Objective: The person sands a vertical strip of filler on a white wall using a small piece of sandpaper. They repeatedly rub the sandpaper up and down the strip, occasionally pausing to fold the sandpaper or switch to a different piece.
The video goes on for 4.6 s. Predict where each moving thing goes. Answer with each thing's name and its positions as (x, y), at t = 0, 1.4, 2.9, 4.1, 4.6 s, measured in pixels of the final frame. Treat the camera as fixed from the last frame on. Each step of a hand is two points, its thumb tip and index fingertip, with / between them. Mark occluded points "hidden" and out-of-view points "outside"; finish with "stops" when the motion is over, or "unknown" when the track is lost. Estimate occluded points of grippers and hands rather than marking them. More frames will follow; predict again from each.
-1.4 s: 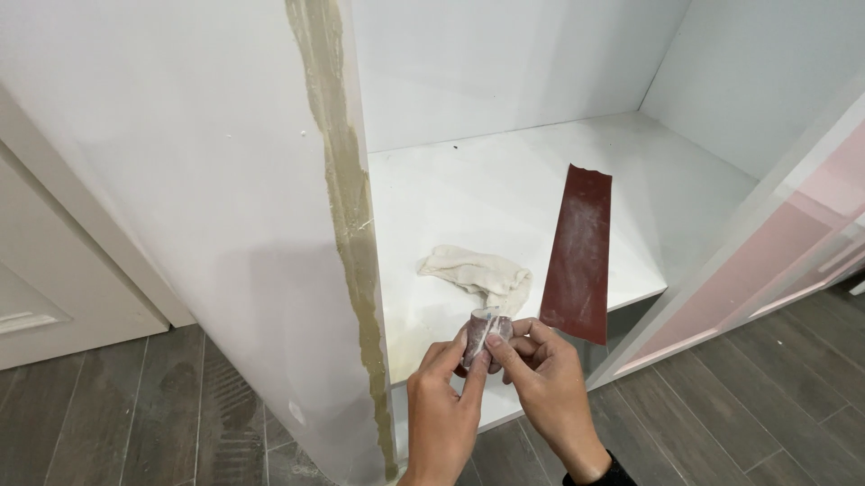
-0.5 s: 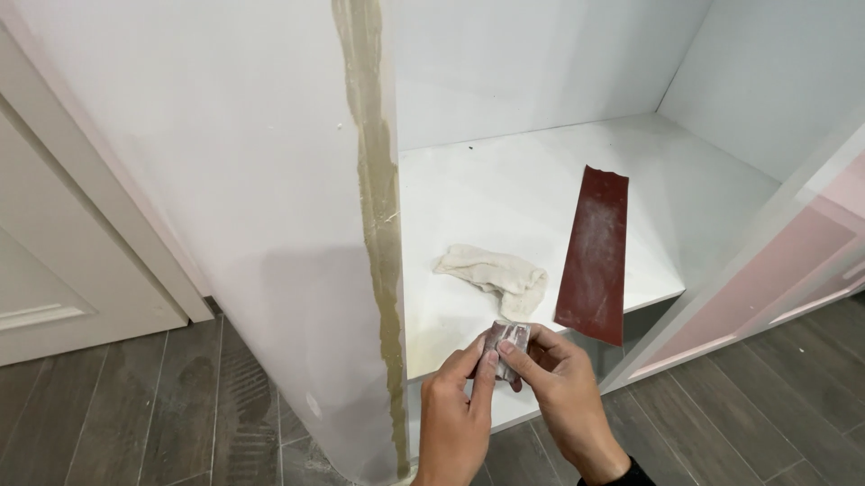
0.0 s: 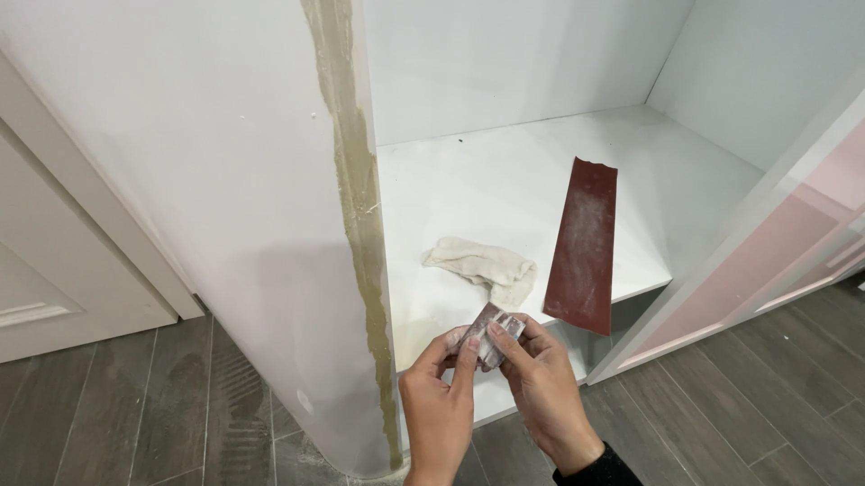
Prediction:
small folded sandpaper piece: (491, 333) (510, 326) outside outside outside
left hand: (474, 339)/(483, 332) (426, 261)/(382, 142) unknown
right hand: (492, 325)/(489, 330) (505, 319)/(501, 322) (329, 11)/(305, 15) outside outside

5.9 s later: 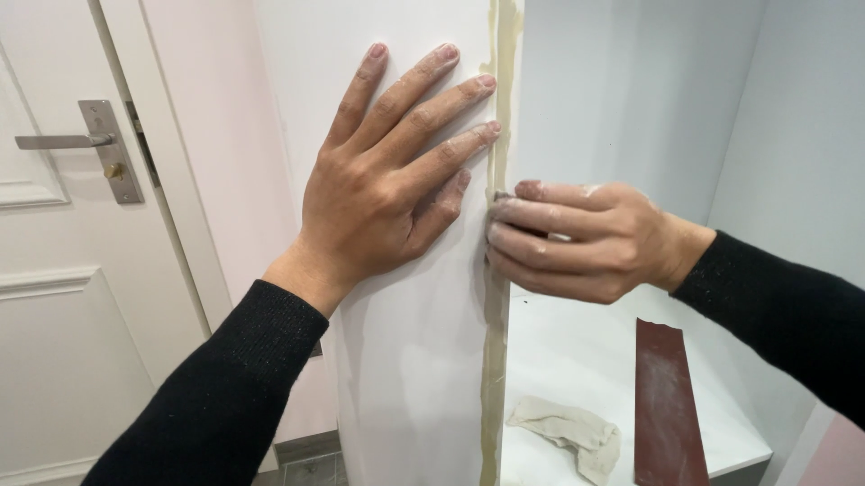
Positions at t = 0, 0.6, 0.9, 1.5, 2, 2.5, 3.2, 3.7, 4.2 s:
small folded sandpaper piece: (497, 219) (491, 251) (492, 261) (484, 267) (483, 255) (470, 261) (491, 205) (495, 213) (485, 258)
right hand: (500, 267)/(496, 265) (500, 302)/(494, 295) (502, 296)/(503, 291) (501, 287)/(494, 288) (500, 272)/(488, 273) (483, 272)/(468, 269) (487, 253)/(474, 252) (501, 238)/(487, 246) (491, 274)/(479, 274)

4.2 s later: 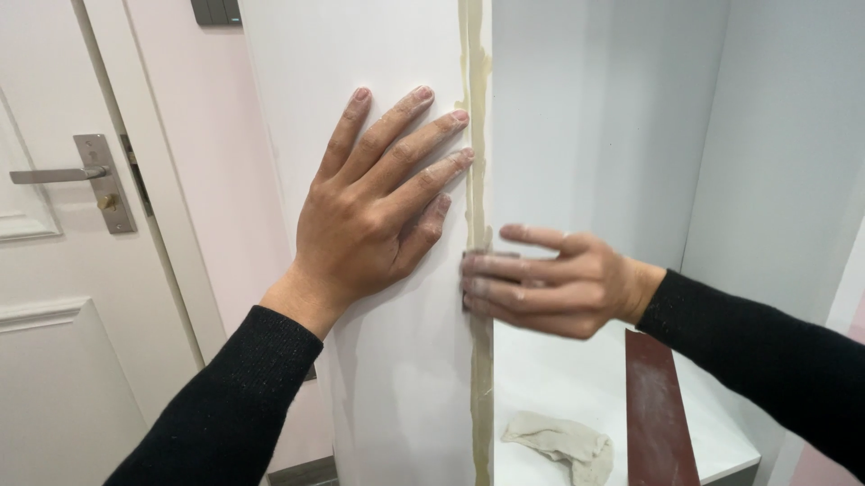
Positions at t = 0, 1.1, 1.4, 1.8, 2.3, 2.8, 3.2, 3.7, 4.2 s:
small folded sandpaper piece: (473, 277) (470, 249) (474, 250) (476, 186) (488, 239) (473, 194) (475, 262) (482, 200) (489, 228)
left hand: (440, 187)/(470, 156) (429, 179)/(457, 118) (430, 181)/(458, 121) (431, 182)/(460, 123) (432, 180)/(461, 123) (426, 179)/(455, 123) (427, 180)/(456, 124) (430, 182)/(459, 127) (434, 182)/(463, 127)
right hand: (479, 292)/(467, 292) (475, 258)/(467, 260) (479, 263)/(468, 264) (479, 210)/(477, 215) (475, 243)/(478, 251) (470, 238)/(474, 242) (471, 272)/(470, 276) (486, 246)/(480, 249) (494, 266)/(487, 272)

